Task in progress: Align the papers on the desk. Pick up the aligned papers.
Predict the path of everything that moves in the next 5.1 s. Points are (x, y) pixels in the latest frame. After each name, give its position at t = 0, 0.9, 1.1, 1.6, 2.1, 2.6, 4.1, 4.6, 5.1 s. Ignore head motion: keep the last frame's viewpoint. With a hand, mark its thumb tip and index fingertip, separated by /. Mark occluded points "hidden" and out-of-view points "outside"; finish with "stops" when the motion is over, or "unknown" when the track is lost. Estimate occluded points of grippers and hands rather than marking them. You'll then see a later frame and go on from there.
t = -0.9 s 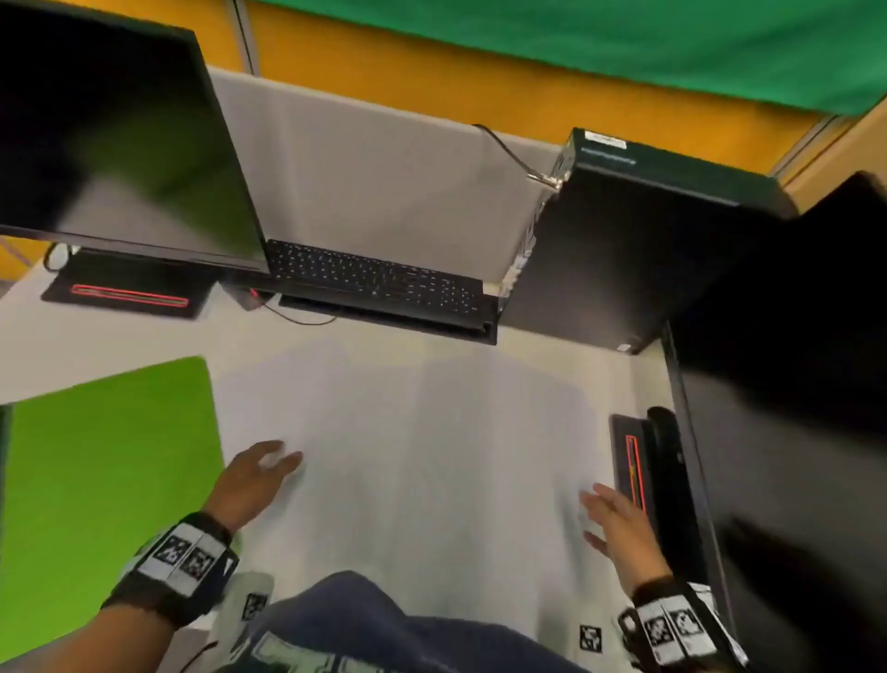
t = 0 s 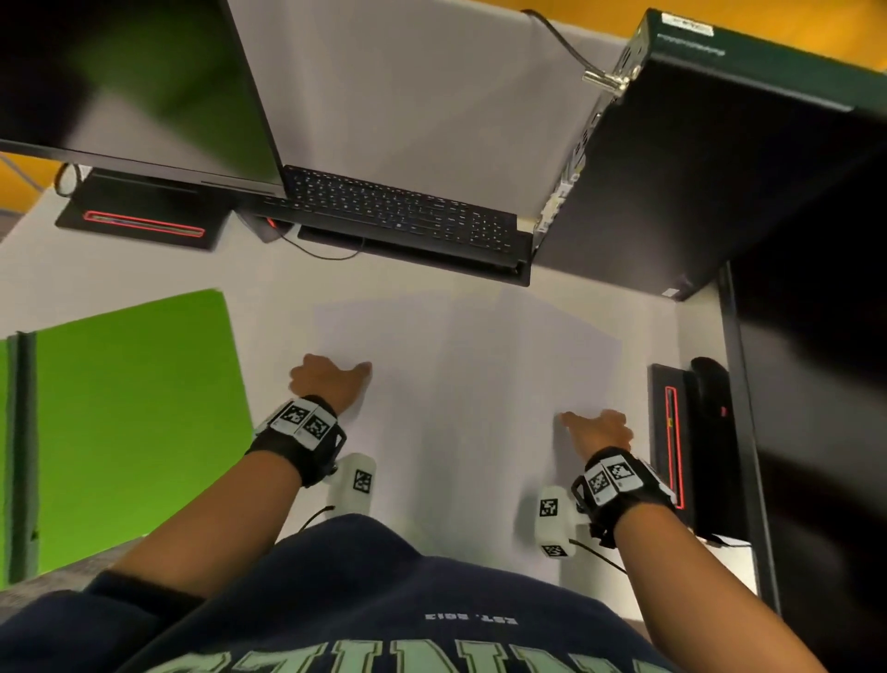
stack of white papers: (460, 409) (487, 402) (488, 404) (500, 404) (511, 406) (627, 250) (537, 327) (538, 336) (535, 328)
left hand: (371, 364)/(311, 367) (427, 355)/(392, 373) (434, 359)/(385, 355) (443, 396)/(438, 377) (461, 407)/(444, 392) (485, 340)/(490, 299) (487, 289)/(472, 255) (455, 274)/(471, 246) (472, 288)/(472, 260)
right hand: (558, 417)/(604, 422) (531, 420)/(576, 435) (531, 420)/(569, 433) (539, 441)/(543, 456) (550, 450)/(576, 450) (613, 392)/(626, 364) (584, 359)/(612, 327) (587, 354)/(630, 320) (592, 351)/(616, 318)

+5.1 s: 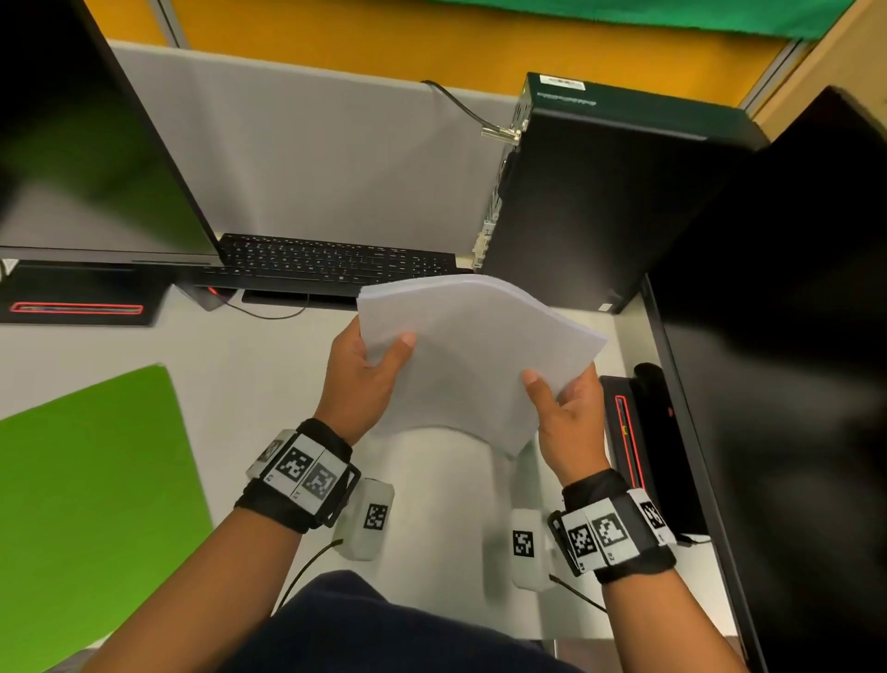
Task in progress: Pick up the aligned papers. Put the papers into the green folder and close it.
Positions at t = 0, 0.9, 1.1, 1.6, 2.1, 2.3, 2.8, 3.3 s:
stack of white papers: (471, 361) (469, 364) (466, 366) (461, 357) (124, 318) (43, 441) (56, 520) (67, 518)
green folder: (91, 502) (91, 502) (91, 502) (91, 502) (91, 502) (91, 502) outside outside
left hand: (405, 331)/(403, 305) (394, 368)/(400, 340) (393, 377)/(398, 352) (385, 384)/(386, 360) (56, 411)/(24, 373) outside outside outside
right hand: (528, 374)/(545, 341) (517, 389)/(526, 364) (511, 397)/(519, 374) (521, 399)/(514, 405) (254, 345)/(237, 320) (170, 418)/(140, 421) (154, 485)/(145, 492) (156, 481)/(167, 471)

